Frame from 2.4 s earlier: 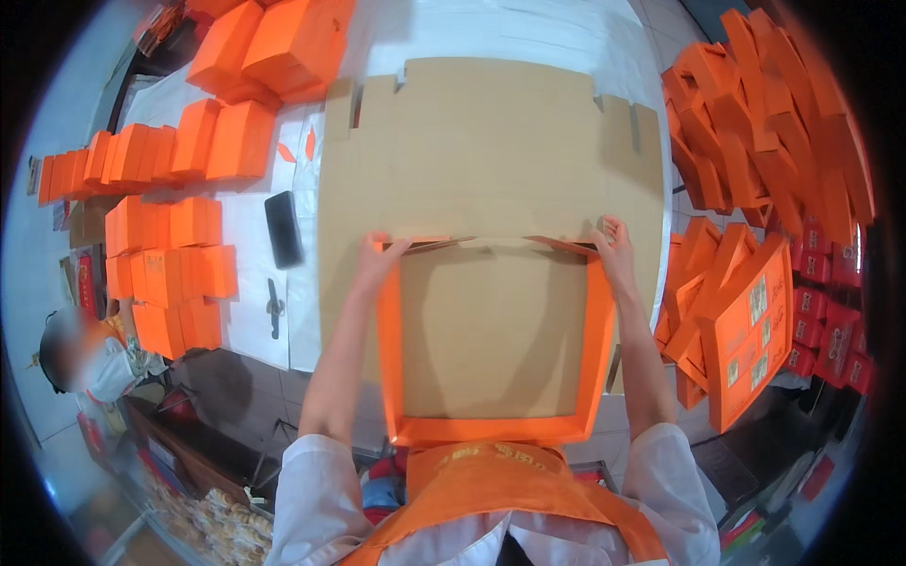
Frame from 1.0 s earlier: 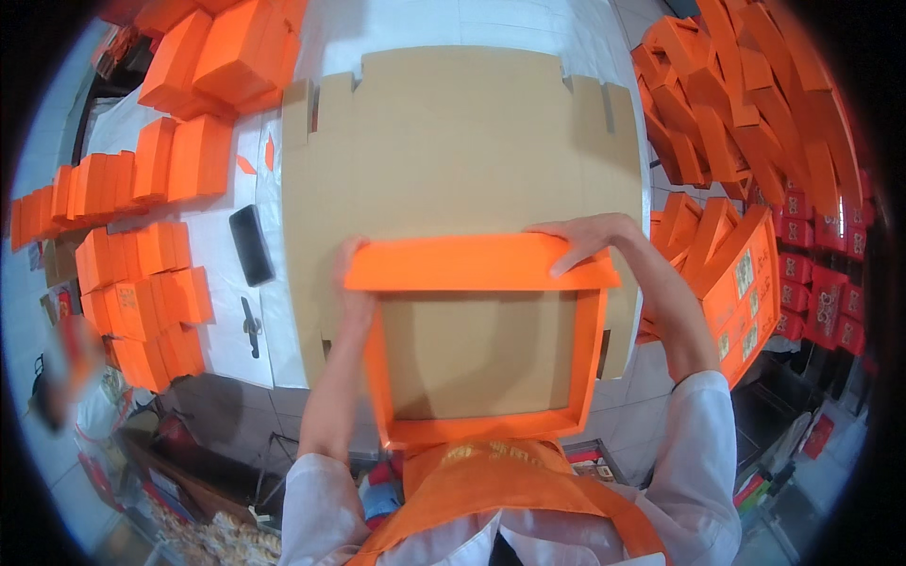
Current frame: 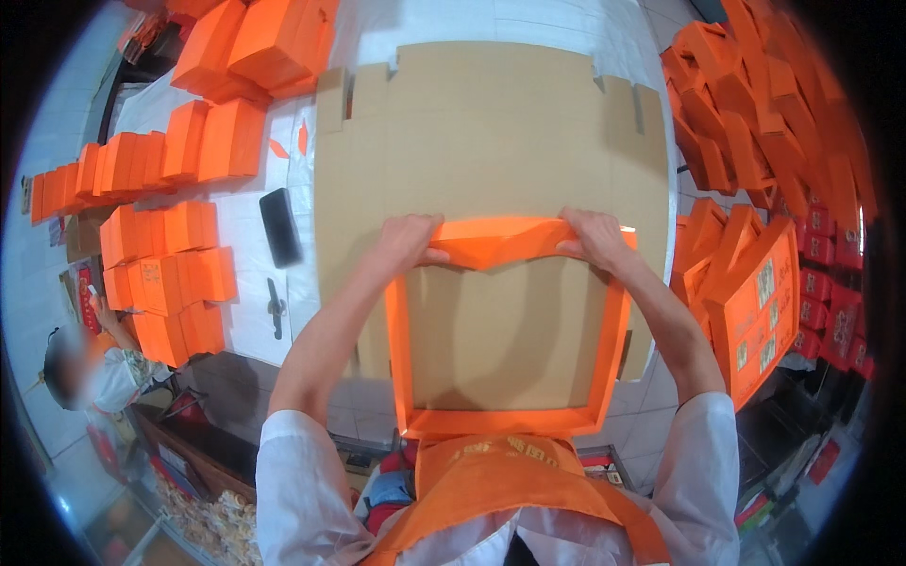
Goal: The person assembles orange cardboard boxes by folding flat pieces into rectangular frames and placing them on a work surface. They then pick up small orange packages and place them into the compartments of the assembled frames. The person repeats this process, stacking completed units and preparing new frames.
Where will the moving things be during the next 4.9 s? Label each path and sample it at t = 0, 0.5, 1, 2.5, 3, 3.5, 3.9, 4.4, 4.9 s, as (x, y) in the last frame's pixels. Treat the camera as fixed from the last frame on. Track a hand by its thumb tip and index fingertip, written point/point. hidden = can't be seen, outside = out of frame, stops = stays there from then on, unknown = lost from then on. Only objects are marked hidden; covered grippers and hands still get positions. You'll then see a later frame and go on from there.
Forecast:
large orange cardboard tray frame: (505, 333) (506, 332) (503, 325) (501, 281) (479, 264) (462, 277) stops
small square orange box: (210, 275) (210, 275) (210, 275) (210, 275) (210, 275) (208, 285) (224, 248) (342, 295) (344, 298)
small square orange box: (156, 283) (156, 283) (156, 283) (156, 283) (156, 283) (156, 283) (156, 283) (180, 273) (181, 272)
left hand: (441, 259)/(431, 226) (472, 264)/(471, 226) (435, 236)/(442, 229) (398, 377)/(387, 365) (329, 367)/(322, 357) (186, 353)/(190, 360) (174, 325)/(154, 318) (206, 265)/(182, 246) (218, 276)/(198, 243)
right hand: (561, 247)/(566, 218) (557, 263)/(553, 219) (597, 241)/(592, 219) (595, 367)/(602, 351) (575, 320)/(597, 301) (187, 277)/(210, 260) (219, 262)/(230, 247) (352, 320)/(353, 299) (358, 321)/(361, 298)

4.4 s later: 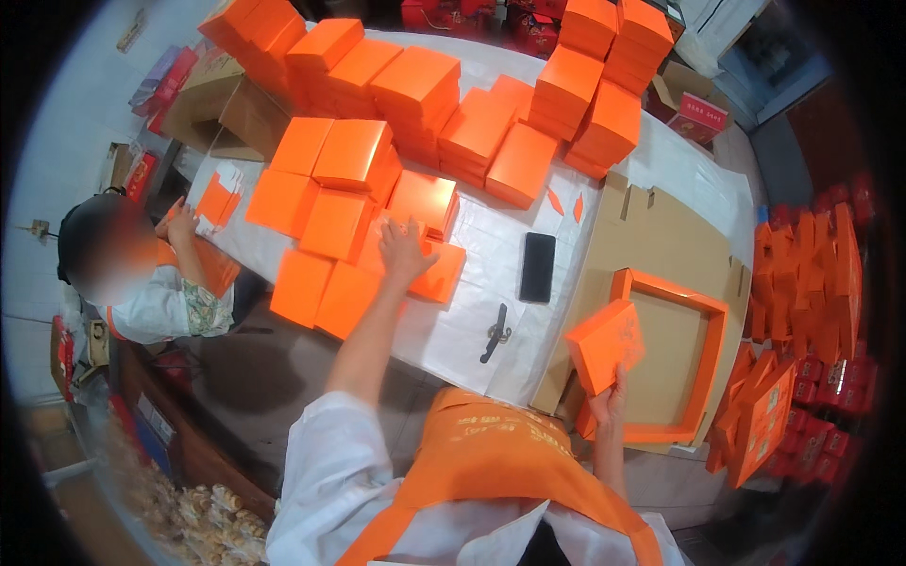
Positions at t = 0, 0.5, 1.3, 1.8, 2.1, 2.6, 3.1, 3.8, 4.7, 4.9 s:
large orange cardboard tray frame: (662, 357) (662, 357) (662, 357) (662, 357) (662, 357) (664, 361) (661, 360) (637, 354) (656, 361) (656, 361)
small square orange box: (606, 345) (613, 348) (613, 349) (672, 359) (698, 327) stops
small square orange box: (389, 243) (388, 243) (405, 247) (503, 281) (617, 342) (688, 413) (680, 409) stops
small square orange box: (348, 300) (348, 300) (348, 300) (348, 300) (348, 300) (348, 300) (348, 300) (348, 300) (396, 335) (448, 346)
left hand: (434, 256)/(405, 218) (439, 273)/(430, 228) (427, 273)/(406, 217) (497, 301)/(503, 241) (588, 371)/(617, 317) (664, 426)/(689, 397) (663, 405)/(668, 387) (552, 361)/(537, 334) (364, 358)/(371, 343) (395, 358)/(400, 334)
right hand: (622, 365)/(610, 351) (629, 366)/(617, 352) (625, 367)/(610, 353) (679, 369)/(667, 362) (680, 356)/(672, 357) (688, 414)/(682, 416) (686, 416)/(677, 416) (694, 403)/(703, 396) (419, 334)/(420, 310) (479, 351)/(474, 320)

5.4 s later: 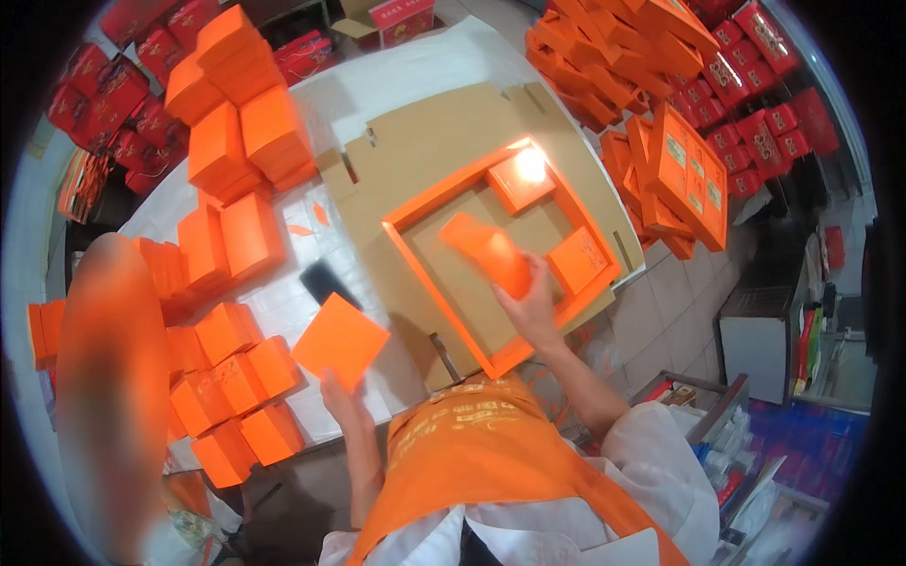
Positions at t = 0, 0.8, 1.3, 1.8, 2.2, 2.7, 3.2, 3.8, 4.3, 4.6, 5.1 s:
small square orange box: (486, 255) (480, 247) (465, 239) (434, 235) stops
small square orange box: (340, 344) (378, 343) (366, 357) (385, 347) (481, 298) (519, 274) (496, 314) (500, 334) stops
long orange box with picture strip: (252, 235) (252, 235) (252, 235) (252, 235) (252, 235) (252, 235) (252, 235) (252, 235) (252, 235) (252, 235) (271, 231)
left hand: (324, 370)/(333, 362) (359, 367)/(366, 364) (351, 385)/(358, 382) (367, 372)/(371, 369) (464, 338)/(474, 317) (471, 345)/(466, 323) (484, 318)/(473, 295) (483, 330)/(480, 316) (310, 283)/(296, 290) (253, 271)/(256, 275) (271, 264)/(268, 262)
right hand: (488, 292)/(504, 257) (500, 298)/(502, 288) (478, 272)/(463, 223) (467, 246)/(474, 228) (526, 271)/(503, 268) (536, 259)/(539, 238) (524, 299)/(524, 296) (513, 319)/(515, 306) (418, 261)/(419, 240) (285, 240)/(301, 228) (301, 225)/(302, 220)

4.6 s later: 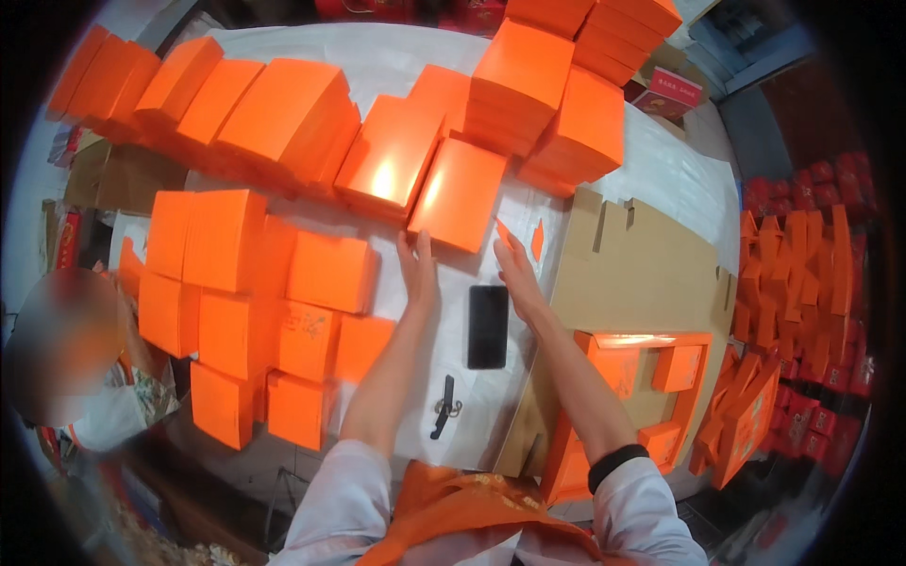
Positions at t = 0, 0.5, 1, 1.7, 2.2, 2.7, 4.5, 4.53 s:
long orange box with picture strip: (457, 192) (494, 225) (601, 428) (672, 463) (684, 463) (697, 466) (648, 393) (648, 391)
long orange box with picture strip: hidden (451, 224) (530, 419) (605, 425) (561, 426) (532, 449) (552, 456) (553, 456)
left hand: (423, 234)/(412, 230) (458, 253)/(447, 239) (530, 441)/(542, 424) (582, 452)/(584, 427) (551, 451)/(544, 424) (527, 466)/(512, 443) (546, 477)/(535, 455) (546, 477)/(535, 455)
right hand: (499, 247)/(508, 237) (529, 251)/(522, 236) (602, 431)/(588, 398) (638, 493)/(649, 459) (671, 482)/(674, 452) (689, 453)/(687, 439) (638, 407)/(627, 401) (638, 405)/(625, 400)

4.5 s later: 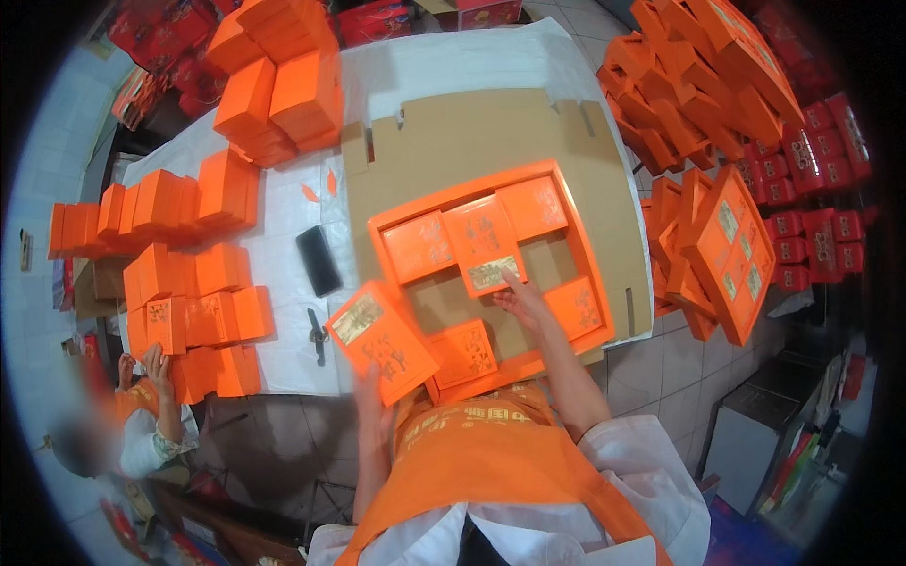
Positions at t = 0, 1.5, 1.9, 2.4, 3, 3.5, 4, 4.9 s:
long orange box with picture strip: (484, 246) (478, 228) stops
long orange box with picture strip: (381, 341) (526, 326) (523, 357) (515, 314) (515, 312) (508, 310) stops
left hand: (374, 361)/(368, 345) (510, 340)/(487, 306) (493, 333)/(499, 285) (502, 322)/(484, 299) (496, 320)/(481, 314) (491, 324)/(476, 312) (455, 338)/(448, 317) (161, 210)/(180, 231)
right hand: (504, 270)/(509, 275) (552, 329)/(556, 310) (542, 363)/(547, 319) (542, 339)/(533, 341) (545, 341)/(552, 324) (526, 310)/(538, 281) (535, 296)/(545, 270) (162, 178)/(182, 168)

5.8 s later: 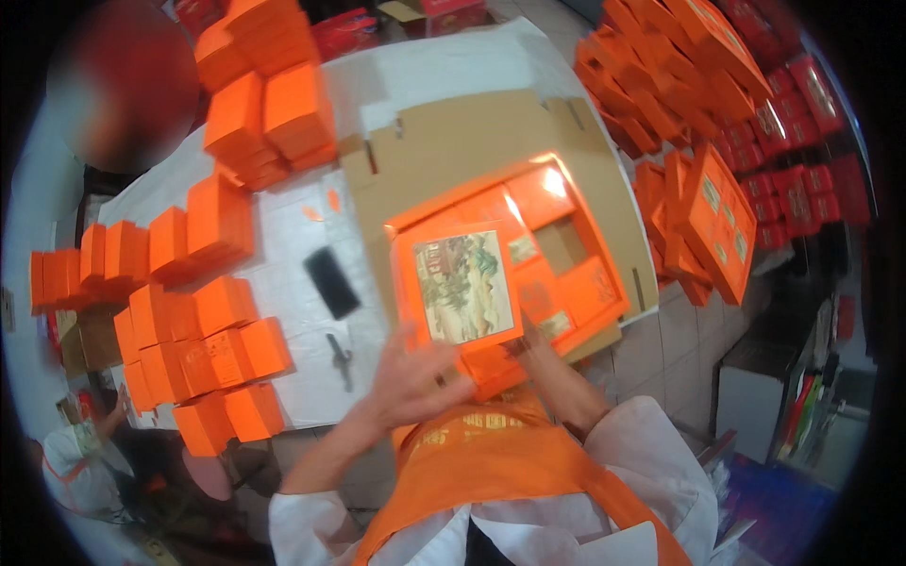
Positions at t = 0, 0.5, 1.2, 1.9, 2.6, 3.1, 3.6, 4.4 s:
orange box with landscape picture: (408, 290) (571, 348) (580, 245) (566, 242) stops
orange box with landscape picture: (463, 287) (510, 360) (446, 368) (451, 341) (464, 300) (461, 299) (465, 299) (448, 300)
left hand: (448, 365)/(448, 348) (511, 365)/(494, 341) (434, 387)/(440, 371) (471, 373)/(454, 347) (463, 352)/(437, 345) (470, 347)/(436, 336) (480, 329)/(485, 274) (443, 347)/(412, 337)
right hand: (485, 272)/(449, 261) (564, 332)/(549, 307) (565, 230)/(548, 217) (562, 270)/(559, 244) (487, 287)/(492, 263) (491, 291)/(490, 274) (503, 290)/(502, 275) (605, 271)/(609, 261)

